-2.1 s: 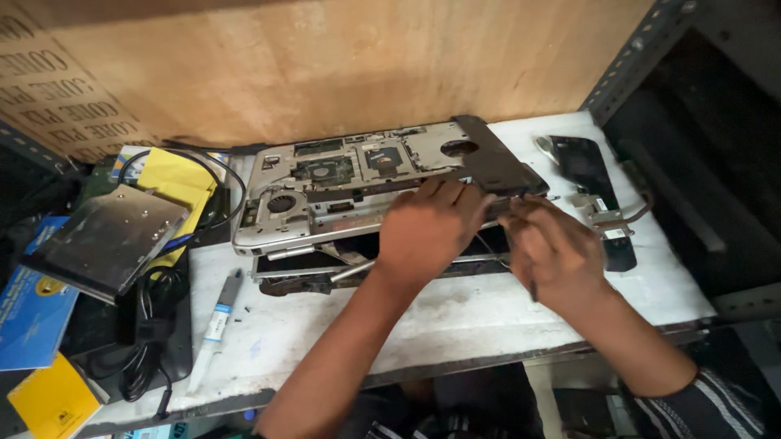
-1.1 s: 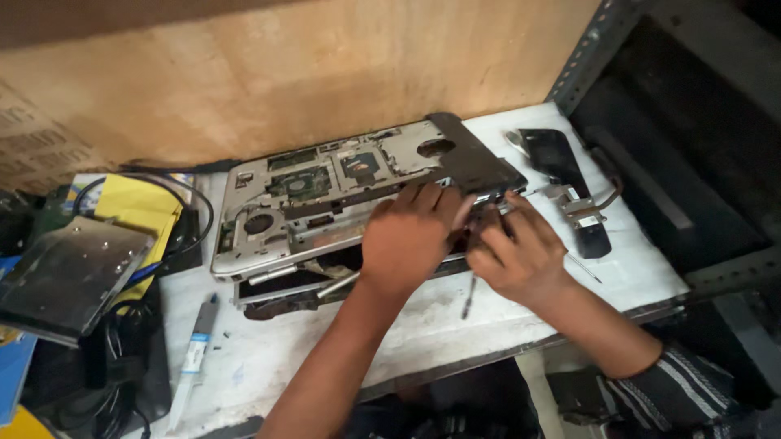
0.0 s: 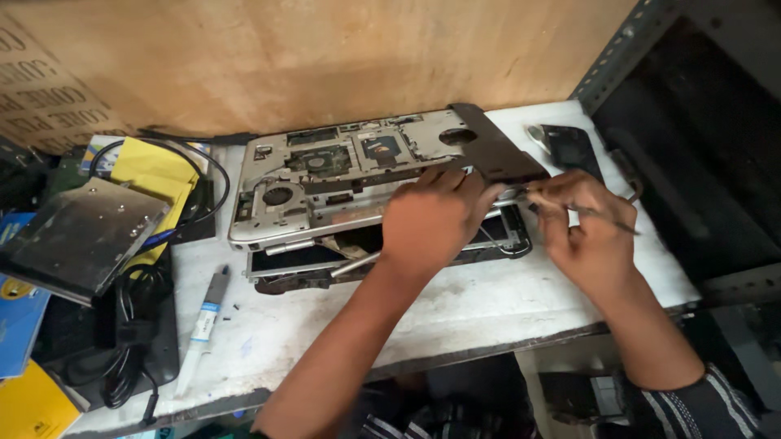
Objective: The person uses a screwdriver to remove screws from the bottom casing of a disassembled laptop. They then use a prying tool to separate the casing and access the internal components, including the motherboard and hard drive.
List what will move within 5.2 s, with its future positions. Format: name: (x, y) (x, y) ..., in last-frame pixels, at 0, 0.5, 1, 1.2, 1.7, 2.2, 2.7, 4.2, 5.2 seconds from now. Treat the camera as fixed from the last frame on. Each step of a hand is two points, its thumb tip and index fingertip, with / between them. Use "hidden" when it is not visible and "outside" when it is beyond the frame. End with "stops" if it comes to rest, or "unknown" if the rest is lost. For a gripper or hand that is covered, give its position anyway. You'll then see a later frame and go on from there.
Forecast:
thin metal prying tool: (588, 212) (544, 239) (504, 263) (520, 260) (513, 266) (553, 273) (505, 267) (542, 141) (514, 166)
left hand: (498, 189)/(467, 193) (502, 188)/(469, 199) (502, 195)/(470, 199) (500, 194)/(468, 200) (499, 196)/(468, 204) (501, 195)/(465, 207) (499, 199)/(469, 209) (484, 241)/(458, 241) (480, 241)/(460, 241)
right hand: (547, 196)/(544, 197) (505, 221)/(529, 250) (503, 223)/(514, 236) (510, 222)/(526, 237) (503, 223)/(519, 240) (522, 218)/(537, 229) (505, 213)/(513, 226) (524, 170)/(526, 163) (510, 188)/(508, 182)

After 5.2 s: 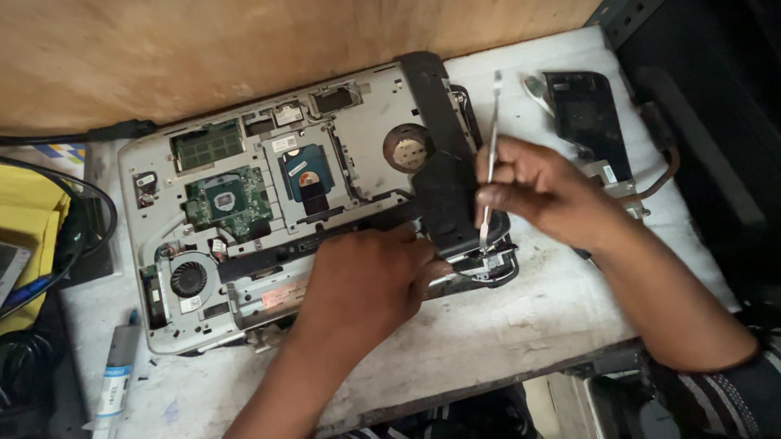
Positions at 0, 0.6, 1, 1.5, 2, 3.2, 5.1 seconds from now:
disassembled silver and black laptop: (317, 204) (314, 207) (314, 206) (312, 203) (335, 215) (342, 246) (341, 220)
thin metal prying tool: (491, 161) (521, 128) (523, 129) (521, 119) (503, 117) (509, 120) hidden
left hand: (442, 272)/(418, 269) (445, 275)/(418, 271) (445, 275)/(420, 269) (436, 277)/(417, 270) (434, 211)/(414, 183) (435, 184)/(403, 228) (442, 303)/(415, 214)
right hand: (485, 191)/(482, 184) (499, 170)/(502, 157) (490, 177)/(498, 159) (500, 164)/(502, 152) (513, 136)/(503, 161) (525, 139)/(508, 168) (459, 181)/(480, 149)

